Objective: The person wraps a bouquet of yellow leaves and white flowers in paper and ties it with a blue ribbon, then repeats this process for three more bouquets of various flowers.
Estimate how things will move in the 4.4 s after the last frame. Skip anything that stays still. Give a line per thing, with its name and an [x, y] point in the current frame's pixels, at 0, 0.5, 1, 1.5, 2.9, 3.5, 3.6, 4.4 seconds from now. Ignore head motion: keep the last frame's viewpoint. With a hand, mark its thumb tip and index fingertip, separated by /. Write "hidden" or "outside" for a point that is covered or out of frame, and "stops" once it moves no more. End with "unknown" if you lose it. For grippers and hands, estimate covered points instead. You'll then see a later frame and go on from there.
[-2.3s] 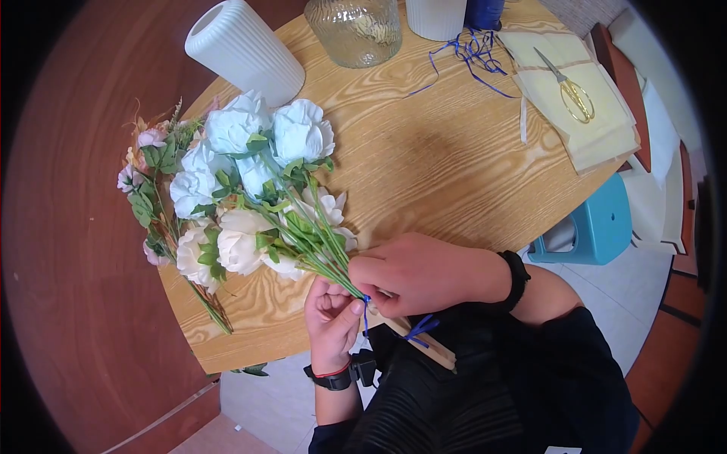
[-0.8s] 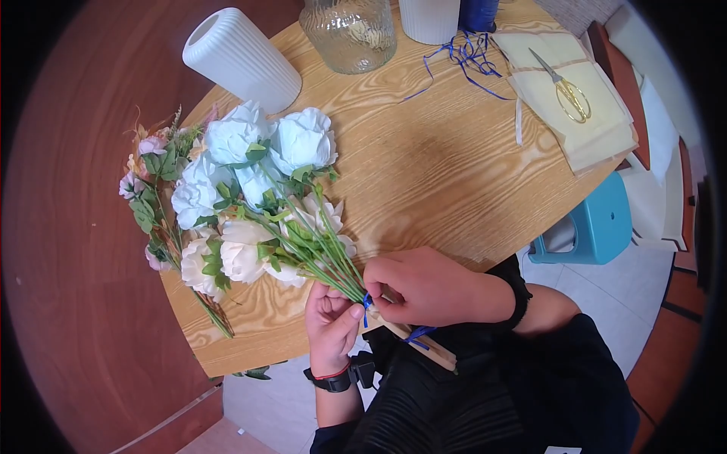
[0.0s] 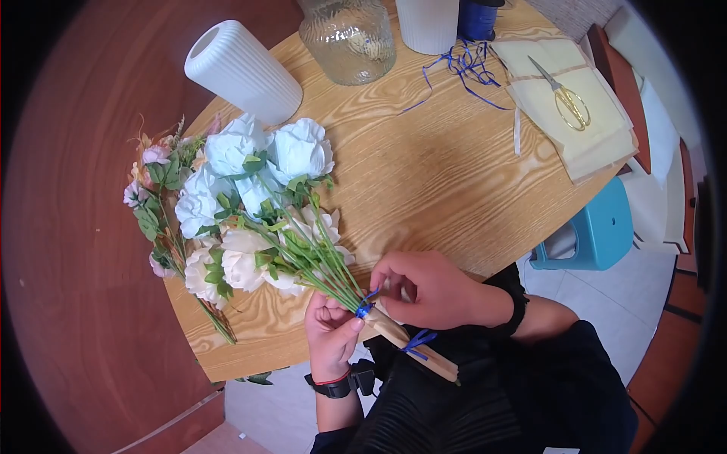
bouquet of blue and white flowers: [269, 225] [268, 223] [269, 224] [269, 225] [266, 227] [269, 229] [269, 228] [253, 208]
blue ribbon piece: [365, 308] [365, 307] [377, 309] [386, 309] hidden hidden hidden hidden
blue ribbon piece: [416, 342] [415, 342] [418, 342] [405, 358] [409, 350] [411, 349] [408, 344] [380, 307]
beige wrapping paper sheet: [411, 345] [410, 345] [414, 345] [399, 359] [404, 352] [398, 346] [398, 346] [382, 317]
left hand: [362, 323]/[337, 276] [352, 317]/[333, 279] [354, 320]/[337, 284] [342, 319]/[340, 298] [354, 325]/[338, 284] [358, 321]/[333, 278] [356, 317]/[330, 276] [366, 310]/[317, 258]
right hand: [385, 305]/[381, 285] [388, 303]/[382, 285] [400, 295]/[398, 290] [423, 277]/[429, 278] [450, 246]/[439, 230] [415, 366]/[421, 345] [409, 360]/[415, 340] [385, 317]/[391, 308]

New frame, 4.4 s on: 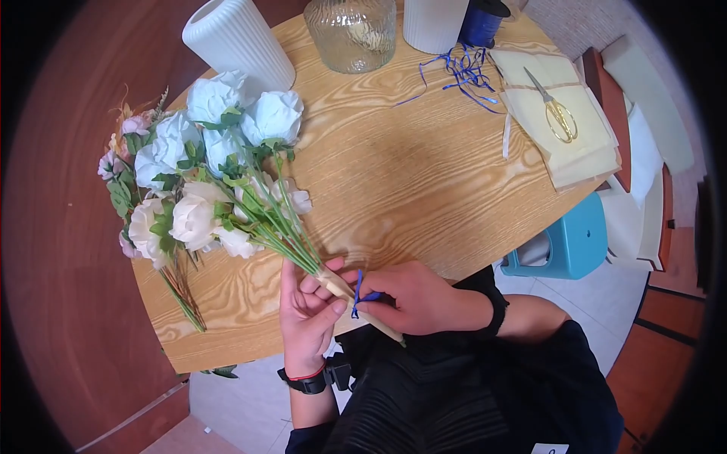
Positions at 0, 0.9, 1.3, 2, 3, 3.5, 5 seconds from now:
right hand: [365, 310]/[371, 300] [366, 304]/[368, 293] [361, 312]/[366, 301] [378, 265]/[388, 263] [375, 320]/[383, 306] [424, 254]/[433, 253] [363, 318]/[369, 309]

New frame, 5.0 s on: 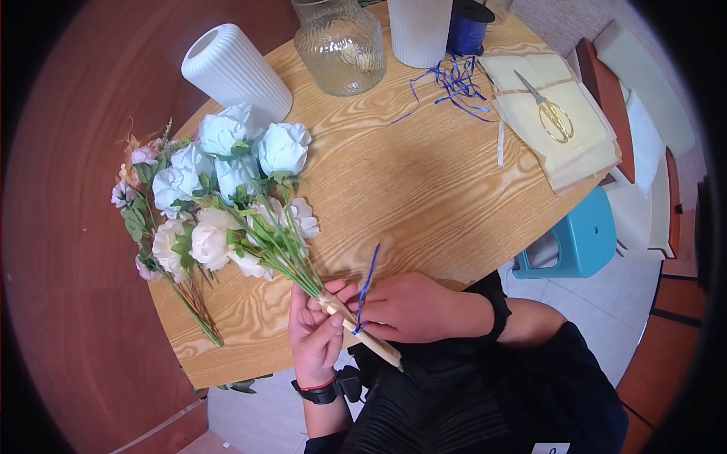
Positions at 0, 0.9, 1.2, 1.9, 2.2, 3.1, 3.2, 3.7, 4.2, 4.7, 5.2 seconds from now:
blue ribbon piece: [361, 308] [358, 311] [359, 317] [345, 316] [345, 316] [347, 319] [346, 319] [350, 319] [353, 317] [355, 315] [358, 320]

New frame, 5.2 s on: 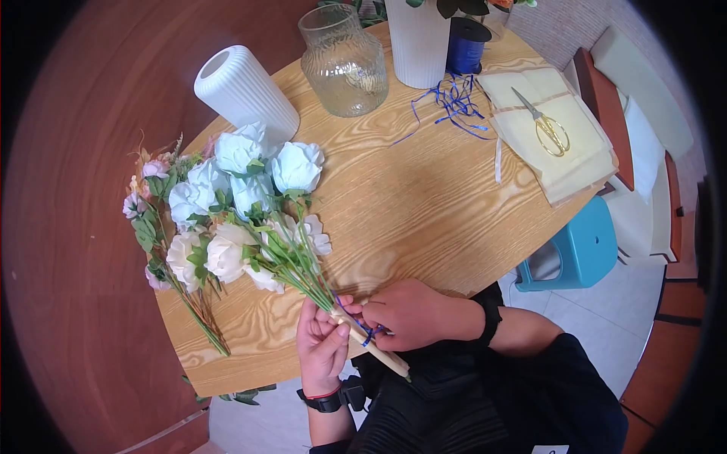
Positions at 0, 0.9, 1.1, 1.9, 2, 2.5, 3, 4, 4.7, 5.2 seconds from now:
blue ribbon piece: [363, 330] [379, 319] [383, 318] [402, 171] [397, 186] [455, 88] hidden hidden hidden hidden
left hand: [346, 326]/[326, 289] [346, 324]/[324, 284] [345, 326]/[326, 286] [342, 327]/[323, 284] [343, 327]/[325, 284] [342, 326]/[327, 286] [343, 330]/[329, 288] [350, 327]/[329, 285] [327, 316]/[330, 289] [343, 326]/[333, 288]
right hand: [377, 333]/[378, 322] [414, 280]/[421, 271] [418, 280]/[425, 271] [386, 159]/[403, 151] [377, 173]/[392, 163] [473, 71]/[480, 73] [421, 214]/[427, 207] [377, 354]/[381, 332] [396, 353]/[384, 337] [389, 356]/[383, 340]

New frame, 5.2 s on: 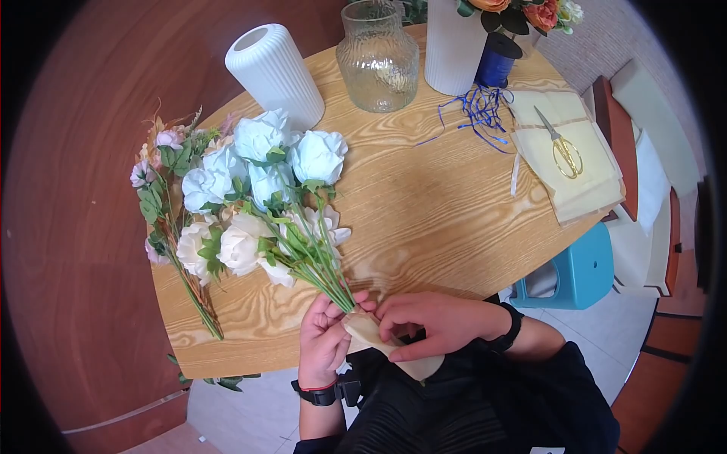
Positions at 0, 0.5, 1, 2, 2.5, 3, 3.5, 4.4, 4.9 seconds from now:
beige wrapping paper sheet: [391, 346] [384, 354] stops
right hand: [397, 355]/[391, 339] [390, 342]/[391, 329] stops

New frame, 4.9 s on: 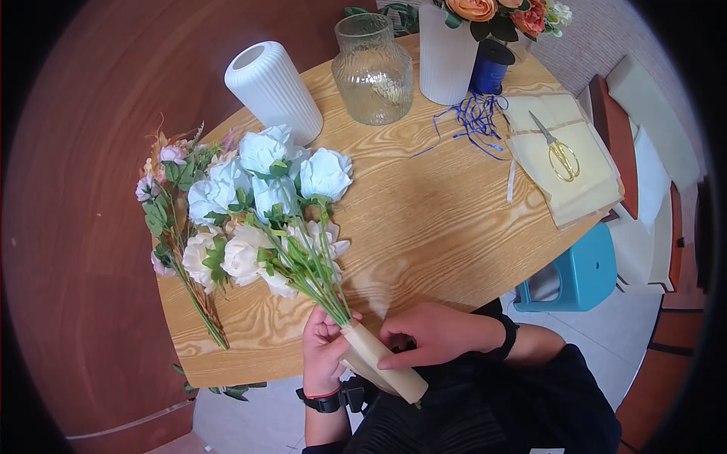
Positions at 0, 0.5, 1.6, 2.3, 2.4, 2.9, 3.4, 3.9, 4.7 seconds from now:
bouquet of blue and white flowers: [275, 227] [274, 228] [266, 248] [285, 236] [287, 235] [297, 245] stops
beige wrapping paper sheet: [383, 363] [378, 371] [380, 371] [382, 379] [378, 382] [381, 398] [380, 420] [380, 417] [406, 396]
left hand: [353, 334]/[337, 298] [355, 329]/[345, 304] [334, 342]/[347, 320] [330, 322]/[341, 333] [332, 320]/[344, 332] [355, 320]/[363, 334] [350, 319]/[364, 333] [353, 320]/[366, 330] [358, 323]/[368, 327]
right hand: [385, 365]/[391, 346] [376, 370]/[379, 353] [385, 359]/[362, 327] [402, 403]/[410, 386] [397, 419]/[399, 403] outside/[372, 443] outside outside [399, 379]/[393, 364]

